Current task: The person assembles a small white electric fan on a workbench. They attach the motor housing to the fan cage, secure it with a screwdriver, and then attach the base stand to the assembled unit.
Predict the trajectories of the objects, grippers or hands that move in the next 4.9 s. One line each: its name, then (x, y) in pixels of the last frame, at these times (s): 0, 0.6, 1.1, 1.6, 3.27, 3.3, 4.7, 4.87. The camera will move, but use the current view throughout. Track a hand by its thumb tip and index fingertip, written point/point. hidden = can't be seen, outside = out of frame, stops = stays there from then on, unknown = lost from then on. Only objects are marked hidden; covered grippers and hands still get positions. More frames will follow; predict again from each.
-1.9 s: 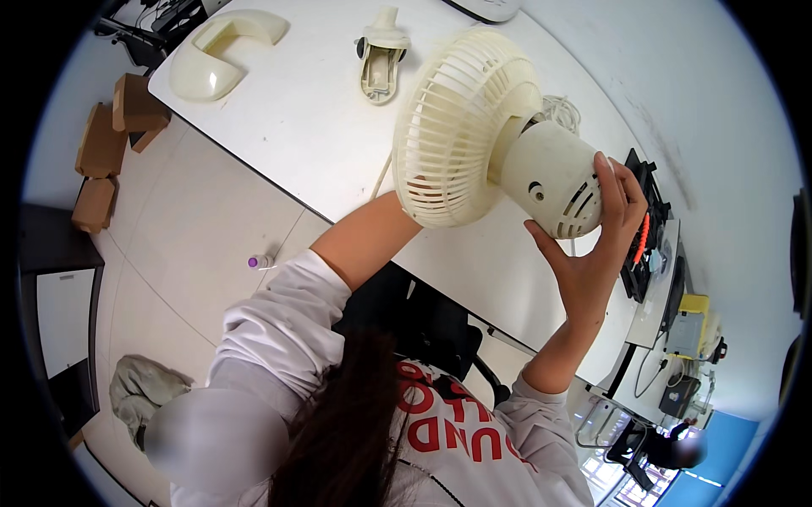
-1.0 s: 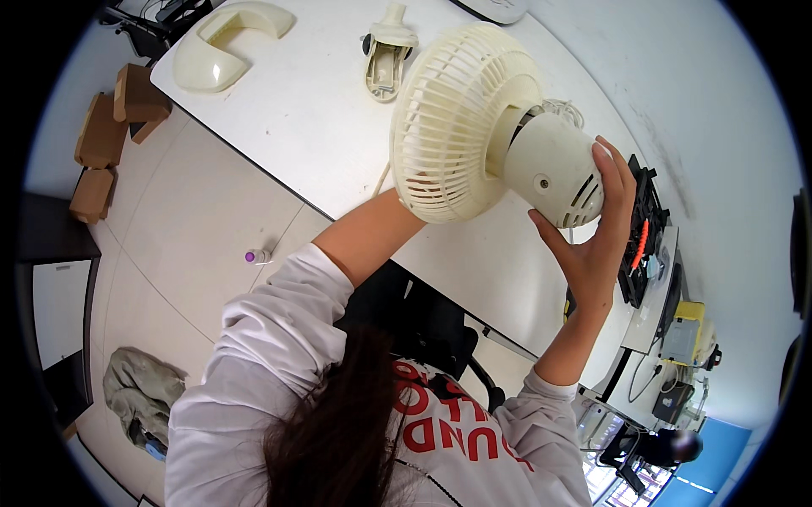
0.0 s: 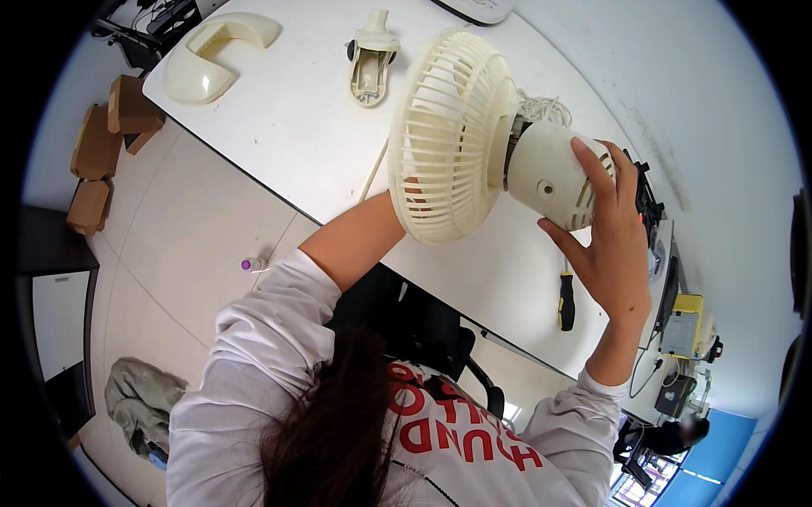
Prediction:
cream fan cage with motor: hidden hidden hidden hidden (434, 157) (436, 159) (475, 223) (475, 223)
vented motor housing cover: (558, 175) (542, 159) (551, 168) (558, 164) (530, 184) stops
right hand: (552, 220)/(575, 143) (540, 206)/(555, 137) (545, 210)/(560, 148) (558, 209)/(558, 139) (543, 234)/(537, 163) (544, 237)/(538, 167) (532, 221)/(526, 157) (534, 220)/(533, 155)

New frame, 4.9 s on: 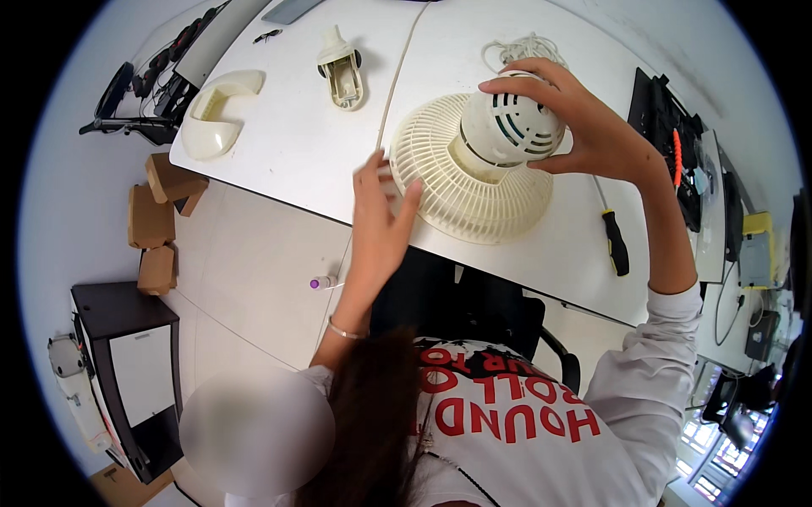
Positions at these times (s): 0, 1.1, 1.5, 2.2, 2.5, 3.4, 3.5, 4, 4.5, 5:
cream fan cage with motor: (467, 177) (483, 109) (470, 107) (445, 103) (438, 101) (430, 102) (423, 102) (408, 120) (413, 155) (413, 155)
vented motor housing cover: (511, 122) (581, 117) (568, 114) (558, 107) (561, 109) (538, 100) (525, 93) (476, 74) (454, 100) (449, 96)
left hand: (415, 179)/(385, 148) (473, 58)/(489, 92) (442, 50)/(465, 92) (404, 57)/(434, 92) (399, 55)/(432, 86) (385, 60)/(412, 90) (374, 57)/(403, 82) (346, 92)/(379, 99) (360, 165)/(341, 163) (460, 141)/(411, 71)
right hand: (537, 159)/(490, 91) (581, 159)/(603, 80) (566, 163)/(589, 78) (557, 148)/(574, 62) (566, 153)/(573, 67) (544, 143)/(554, 55) (535, 139)/(533, 47) (490, 114)/(469, 28) (482, 137)/(435, 63) (482, 131)/(420, 61)

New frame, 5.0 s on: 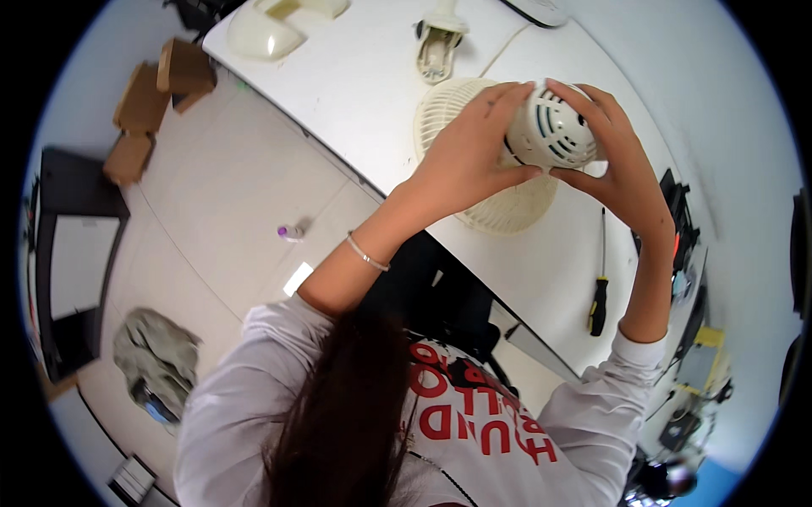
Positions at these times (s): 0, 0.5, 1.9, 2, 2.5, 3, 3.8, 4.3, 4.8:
cream fan cage with motor: (492, 203) (495, 205) (513, 192) (514, 192) (515, 193) (515, 183) (507, 160) stops
left hand: (537, 169)/(531, 86) (548, 162)/(540, 83) (531, 155)/(522, 107) (532, 155)/(523, 109) (529, 155)/(524, 108) (526, 159)/(514, 103) (526, 163)/(508, 105) (527, 162)/(513, 101) (504, 124)/(534, 102)
right hand: (559, 171)/(552, 87) (569, 170)/(558, 86) (584, 161)/(552, 87) (585, 162)/(556, 88) (585, 163)/(567, 85) (580, 171)/(574, 90) (573, 166)/(540, 90) (575, 169)/(537, 83) (568, 179)/(595, 96)

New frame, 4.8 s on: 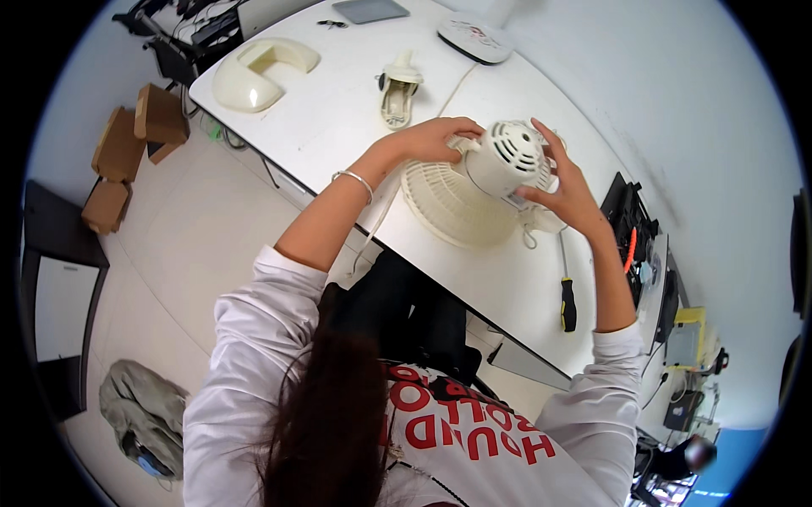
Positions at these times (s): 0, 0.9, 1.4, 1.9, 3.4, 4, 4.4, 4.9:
cream fan cage with motor: (462, 193) (463, 210) (459, 213) (472, 216) (471, 212) (467, 214) (461, 210) (459, 204)
vented motor housing cover: (509, 158) (486, 159) (458, 157) (458, 160) (489, 162) (499, 169) (503, 171) (511, 167)
left hand: (459, 159)/(483, 136) (465, 192)/(477, 131) (445, 189)/(448, 132) (452, 189)/(465, 123) (462, 195)/(467, 133) (480, 205)/(492, 138) (485, 207)/(496, 142) (488, 202)/(502, 146)
right hand: (517, 196)/(533, 122) (495, 217)/(540, 174) (489, 229)/(526, 195) (498, 221)/(549, 171) (500, 215)/(536, 162) (506, 216)/(535, 161) (508, 216)/(533, 163) (509, 207)/(544, 128)

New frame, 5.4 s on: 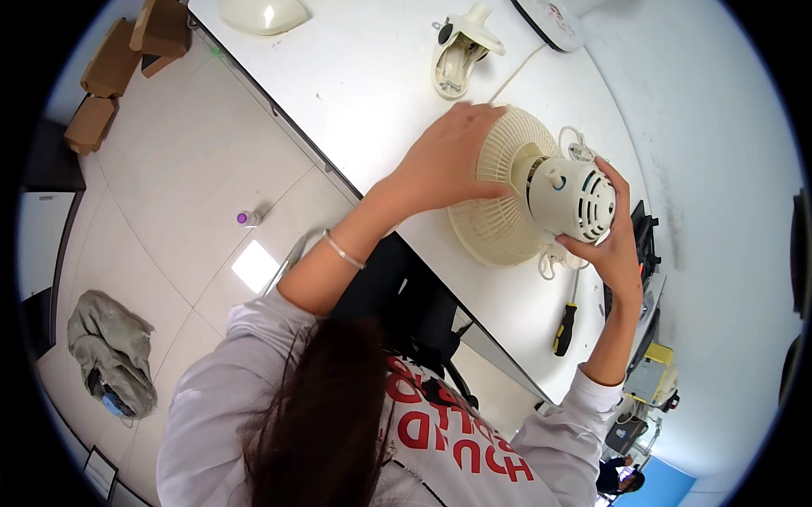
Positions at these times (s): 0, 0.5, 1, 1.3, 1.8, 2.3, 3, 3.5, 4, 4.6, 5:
cream fan cage with motor: (505, 188) (503, 174) (505, 171) (505, 171) (505, 177) (507, 176) (528, 204) (520, 202) (524, 202) (519, 217) (523, 218)
left hand: (505, 191)/(502, 104) (506, 207)/(478, 128) (498, 216)/(480, 131) (494, 213)/(481, 128) (493, 213)/(474, 131) (493, 204)/(474, 129) (539, 223)/(573, 136) (532, 221)/(559, 144) (532, 219)/(563, 150) (540, 224)/(569, 155) (543, 219)/(565, 164)
right hand: (558, 239)/(596, 158) (582, 241)/(601, 157) (565, 252)/(607, 163) (565, 253)/(609, 173) (566, 254)/(608, 174) (569, 246)/(609, 173) (570, 237)/(609, 169) (572, 224)/(617, 167) (559, 231)/(609, 182) (555, 228)/(610, 175) (556, 234)/(602, 175)

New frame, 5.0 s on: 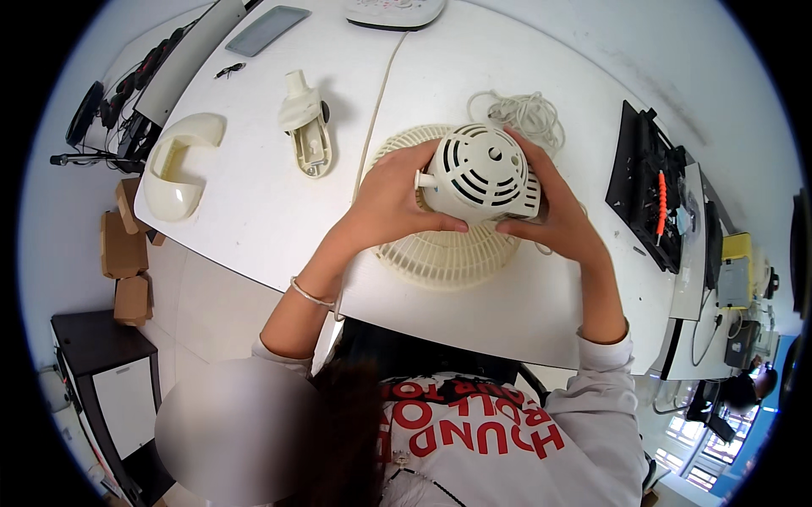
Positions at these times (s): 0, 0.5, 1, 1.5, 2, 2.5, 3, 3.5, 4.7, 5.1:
cream fan cage with motor: (447, 238) (448, 237) (444, 244) (448, 245) (445, 257) (451, 147) (450, 165) (455, 163) (454, 156) (453, 152)
vented motor housing cover: (481, 174) (478, 170) (482, 181) (479, 178) (485, 192) (481, 211) (471, 232) (466, 228) (483, 224) (489, 221)
left hand: (467, 227)/(463, 151) (464, 227)/(458, 148) (461, 239)/(457, 153) (458, 235)/(451, 150) (453, 241)/(456, 152) (454, 250)/(455, 165) (448, 237)/(451, 175) (444, 237)/(441, 171) (458, 230)/(457, 168) (460, 244)/(459, 162)
right hand: (495, 231)/(510, 131) (510, 232)/(517, 138) (496, 239)/(516, 149) (492, 230)/(517, 146) (494, 246)/(521, 167) (492, 255)/(520, 177) (483, 256)/(518, 182) (484, 254)/(530, 158) (500, 264)/(527, 178) (499, 262)/(530, 175)

